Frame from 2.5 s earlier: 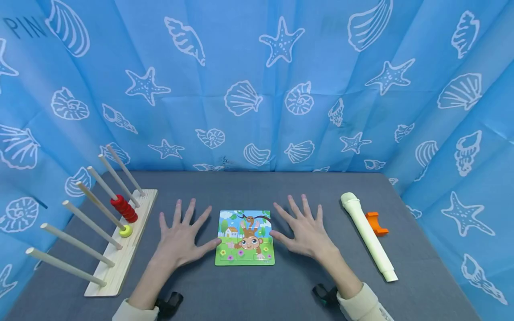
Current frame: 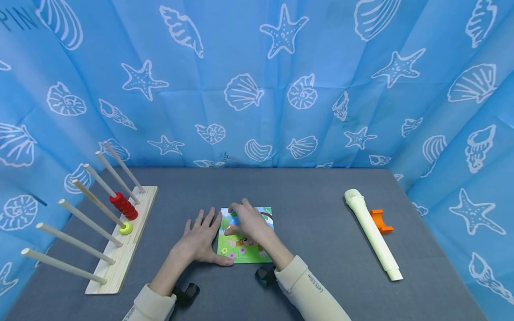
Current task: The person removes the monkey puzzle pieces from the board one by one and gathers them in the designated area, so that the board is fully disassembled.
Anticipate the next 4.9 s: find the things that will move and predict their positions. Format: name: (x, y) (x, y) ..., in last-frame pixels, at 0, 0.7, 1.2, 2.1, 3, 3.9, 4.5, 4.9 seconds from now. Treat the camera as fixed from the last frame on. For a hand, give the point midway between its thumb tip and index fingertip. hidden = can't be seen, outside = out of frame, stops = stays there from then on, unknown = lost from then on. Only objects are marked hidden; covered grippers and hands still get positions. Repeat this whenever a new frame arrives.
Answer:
puzzle piece with green treetop: (230, 217) (230, 217) (230, 217) (230, 217) (231, 217) (232, 215) (258, 203) (272, 199)
right hand: (230, 223) (231, 223) (231, 223) (229, 221) (234, 220) (235, 216) (260, 203) (275, 200)

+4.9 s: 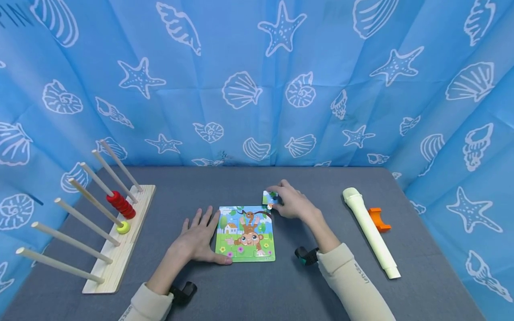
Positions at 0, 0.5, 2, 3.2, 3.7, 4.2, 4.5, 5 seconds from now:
puzzle piece with green treetop: (270, 198) (280, 199) stops
right hand: (273, 199) (285, 199) (279, 198) (238, 220) (239, 222) (241, 222) (241, 221) (243, 218)

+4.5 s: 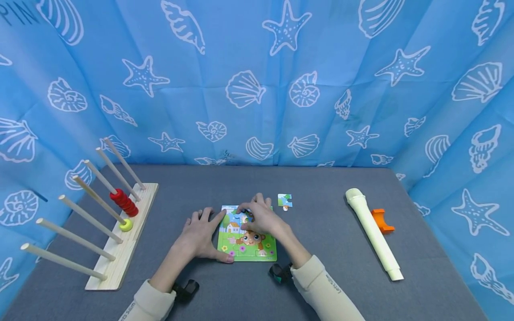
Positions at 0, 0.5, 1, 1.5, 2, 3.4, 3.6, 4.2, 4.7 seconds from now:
puzzle piece with monkey feet on branch: (246, 215) (249, 211) (248, 213) (250, 212) (256, 207) (305, 201) stops
right hand: (243, 221) (245, 218) (246, 217) (248, 216) (258, 208) (306, 201) (305, 201) stops

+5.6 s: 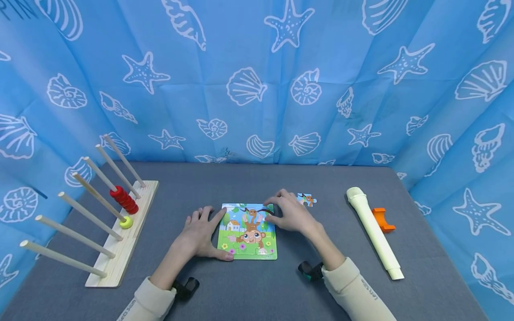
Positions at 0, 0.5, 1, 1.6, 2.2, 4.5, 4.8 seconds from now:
puzzle piece with branch and sky: (264, 214) (264, 215) (264, 215) (262, 213) (262, 213) (308, 198) (322, 201)
right hand: (270, 213) (261, 223) (262, 223) (262, 219) (263, 217) (311, 197) (326, 199)

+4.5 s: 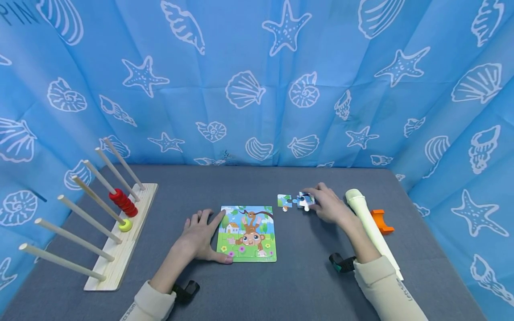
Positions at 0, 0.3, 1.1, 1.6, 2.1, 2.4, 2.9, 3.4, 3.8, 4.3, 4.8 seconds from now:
puzzle piece with branch and sky: (307, 200) (321, 202) stops
right hand: (310, 199) (324, 201) (324, 203) (322, 201) (297, 202) (281, 209) (255, 224) (236, 234) (231, 236) stops

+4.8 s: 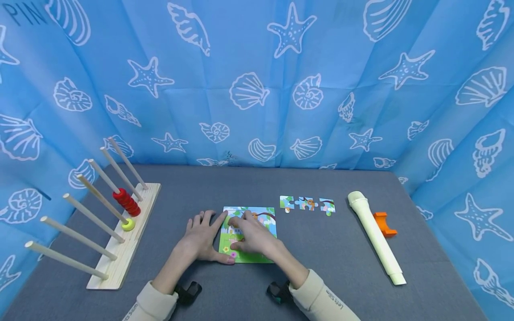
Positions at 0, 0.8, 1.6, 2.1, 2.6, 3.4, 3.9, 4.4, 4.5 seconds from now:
puzzle piece with white house: (232, 232) (235, 232) (235, 231) (242, 228) (262, 223) (288, 221) stops
right hand: (233, 236) (234, 235) (237, 236) (246, 229) (267, 225) (293, 225) stops

